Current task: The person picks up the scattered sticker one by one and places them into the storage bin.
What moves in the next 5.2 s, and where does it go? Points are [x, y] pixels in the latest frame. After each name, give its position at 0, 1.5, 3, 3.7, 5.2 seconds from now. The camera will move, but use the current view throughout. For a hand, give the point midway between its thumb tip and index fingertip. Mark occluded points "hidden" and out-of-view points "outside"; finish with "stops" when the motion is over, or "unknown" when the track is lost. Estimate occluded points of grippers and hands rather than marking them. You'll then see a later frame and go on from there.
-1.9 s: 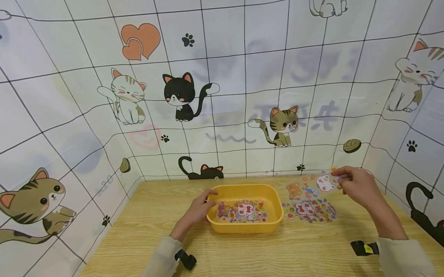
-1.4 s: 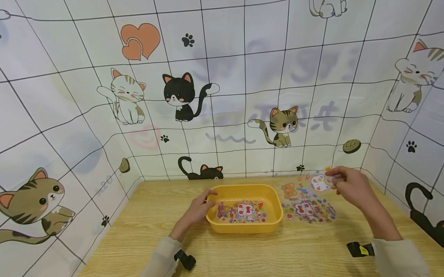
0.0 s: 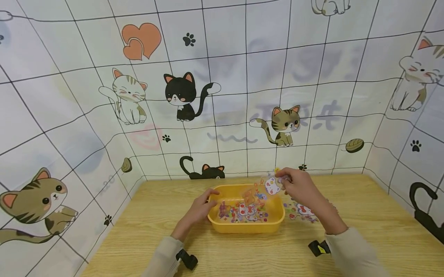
clear sticker sheet with brown bear and white animal: [262, 192] [235, 203] [239, 207] [240, 210] [240, 213]
right hand: [282, 178] [248, 184] [258, 189] [259, 194] [260, 207]

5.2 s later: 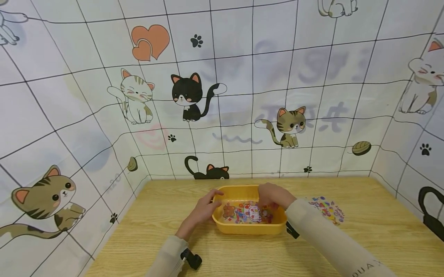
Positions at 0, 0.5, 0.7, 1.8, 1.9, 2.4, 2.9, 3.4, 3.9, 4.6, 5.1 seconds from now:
right hand: [264, 207] [263, 205] [262, 201] [283, 185] [286, 186] [302, 192] [319, 199] [332, 204] [334, 208] stops

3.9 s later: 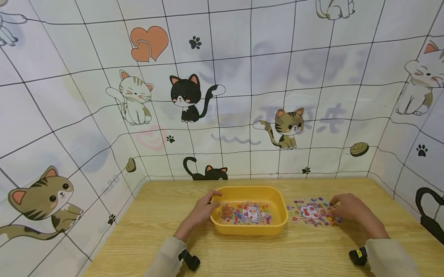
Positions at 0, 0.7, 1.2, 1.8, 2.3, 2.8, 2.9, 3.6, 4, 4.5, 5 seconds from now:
clear sticker sheet with red and white bunny: [309, 212] [310, 212] [311, 212] [310, 212] [311, 211] [313, 204] [313, 203] [312, 197] [307, 193] [302, 188] [300, 180]
right hand: [333, 209] [333, 210] [334, 208] [336, 213] [337, 203] [340, 193] [340, 191] [338, 184] [336, 180] [333, 175] [333, 170]

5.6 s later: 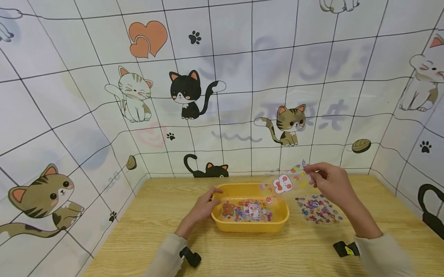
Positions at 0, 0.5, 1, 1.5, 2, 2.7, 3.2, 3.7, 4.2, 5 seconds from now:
clear sticker sheet with red and white bunny: [284, 184] [265, 187] [244, 195] [234, 198] [240, 200] [241, 204] [242, 204] [242, 206] [242, 208] [243, 209]
right hand: [312, 172] [286, 174] [260, 180] [251, 184] [257, 186] [259, 189] [260, 190] [261, 192] [264, 196] [268, 201]

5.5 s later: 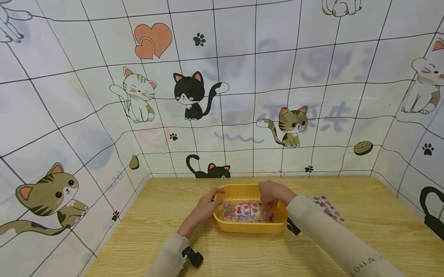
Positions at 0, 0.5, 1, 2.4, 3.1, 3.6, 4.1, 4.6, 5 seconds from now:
right hand: [268, 205] [269, 205] [272, 205] [300, 192] [327, 203] unknown

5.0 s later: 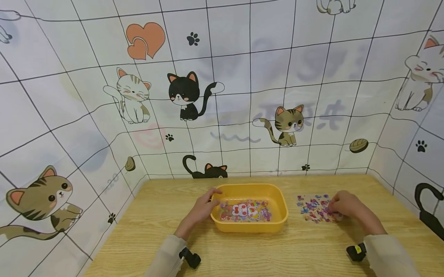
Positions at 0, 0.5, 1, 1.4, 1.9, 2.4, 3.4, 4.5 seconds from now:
clear sheet of small colorful stickers: [317, 206] [316, 205] [317, 201] [318, 198] [318, 194] [318, 190] [314, 183] [296, 168]
right hand: [334, 210] [338, 204] [338, 197] [338, 194] [337, 190] [337, 187] [331, 181] [311, 166]

